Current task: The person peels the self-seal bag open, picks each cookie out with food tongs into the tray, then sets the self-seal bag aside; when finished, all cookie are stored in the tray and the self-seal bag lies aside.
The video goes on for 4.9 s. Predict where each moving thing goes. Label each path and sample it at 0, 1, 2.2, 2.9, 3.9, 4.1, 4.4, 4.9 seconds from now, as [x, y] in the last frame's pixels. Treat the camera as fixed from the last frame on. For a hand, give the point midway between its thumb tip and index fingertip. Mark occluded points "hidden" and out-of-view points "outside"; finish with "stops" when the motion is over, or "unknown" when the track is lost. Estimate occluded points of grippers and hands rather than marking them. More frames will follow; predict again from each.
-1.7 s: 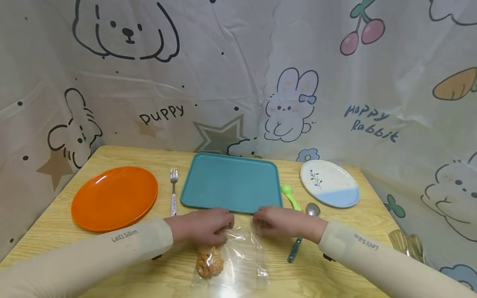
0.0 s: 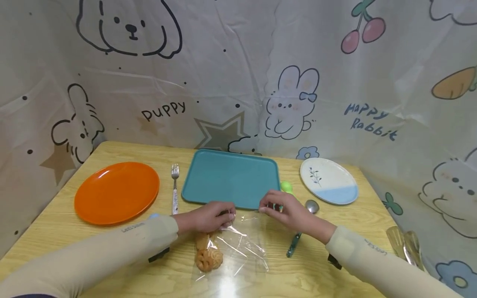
clear self-seal plastic bag: [232, 248] [233, 245] [233, 243] [234, 242] [235, 240] stops
left hand: [233, 218] [236, 215] [234, 212] [235, 211] [216, 222] [217, 219] [215, 214] [214, 214]
right hand: [259, 210] [270, 233] [262, 204] [259, 221] [259, 215] [259, 218] [257, 219] [259, 216]

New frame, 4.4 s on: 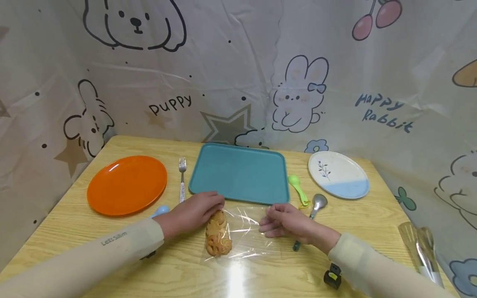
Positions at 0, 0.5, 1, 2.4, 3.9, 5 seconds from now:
metal food tongs: [424, 257] [424, 257] [424, 257] [405, 226] [312, 225] [298, 227]
right hand: [264, 213] [266, 210] [259, 208] [390, 223] [316, 228] [309, 231]

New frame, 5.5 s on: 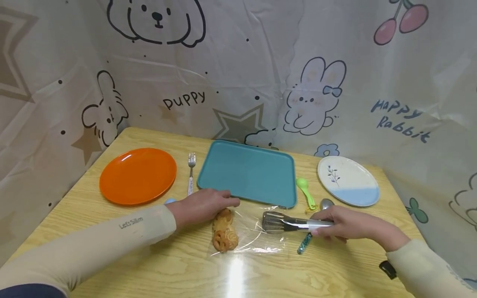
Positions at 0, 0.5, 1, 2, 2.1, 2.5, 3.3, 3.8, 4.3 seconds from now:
metal food tongs: [300, 223] [278, 224] [274, 223] [313, 229] [330, 230] [323, 182] [260, 169] [312, 176] [332, 225]
golden-brown round cookie: hidden hidden hidden [263, 214] [277, 213] [283, 156] [230, 156] stops
right hand: [311, 231] [289, 231] [281, 230] [322, 237] [337, 237] [324, 191] [261, 175] [313, 184] [339, 227]

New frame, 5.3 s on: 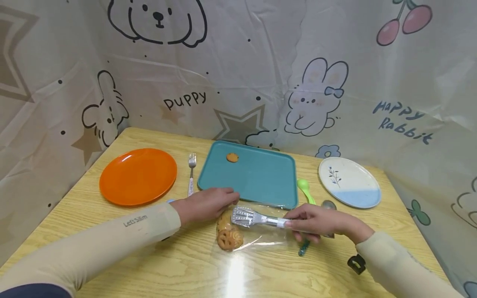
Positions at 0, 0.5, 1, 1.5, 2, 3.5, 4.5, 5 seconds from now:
metal food tongs: [277, 222] [271, 223] [281, 224] [351, 224] [307, 174] [342, 226] [286, 233] [283, 238]
flower-shaped butter cookie: hidden hidden [234, 217] [297, 207] [270, 155] [252, 161] stops
right hand: [288, 227] [280, 228] [291, 230] [354, 228] [307, 182] [347, 230] [296, 237] [295, 240]

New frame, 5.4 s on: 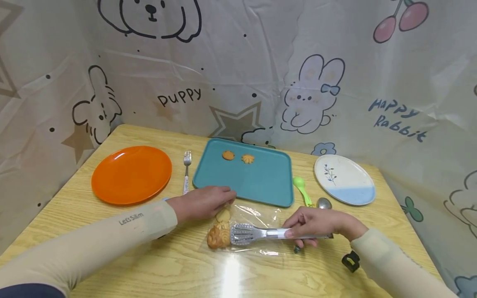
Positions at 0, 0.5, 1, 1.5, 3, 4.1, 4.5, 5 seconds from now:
metal food tongs: [277, 234] [271, 235] [307, 234] [334, 195] [335, 234] [273, 232] [271, 234] [283, 234]
ridged swirl cookie: [228, 237] [226, 237] [255, 226] [291, 170] [268, 162] stops
right hand: [289, 237] [281, 238] [316, 238] [333, 201] [339, 236] [282, 237] [280, 238] [292, 239]

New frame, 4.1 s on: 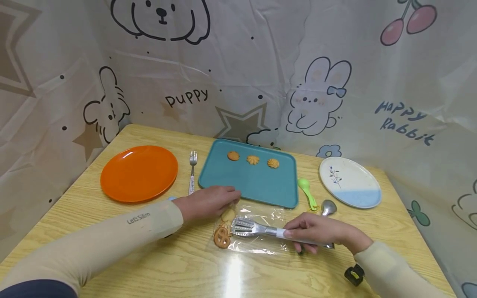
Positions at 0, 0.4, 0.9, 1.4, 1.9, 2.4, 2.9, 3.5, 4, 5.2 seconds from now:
metal food tongs: [278, 233] [276, 234] [288, 235] [352, 235] [296, 196] [265, 188] [315, 195] [333, 237] [290, 227] [281, 226]
pale yellow ring cookie: [229, 227] [227, 227] [238, 226] [297, 211] [254, 177] [229, 175] stops
right hand: [287, 238] [285, 239] [297, 240] [355, 239] [301, 202] [269, 192] [318, 202] [336, 239] [297, 233] [288, 231]

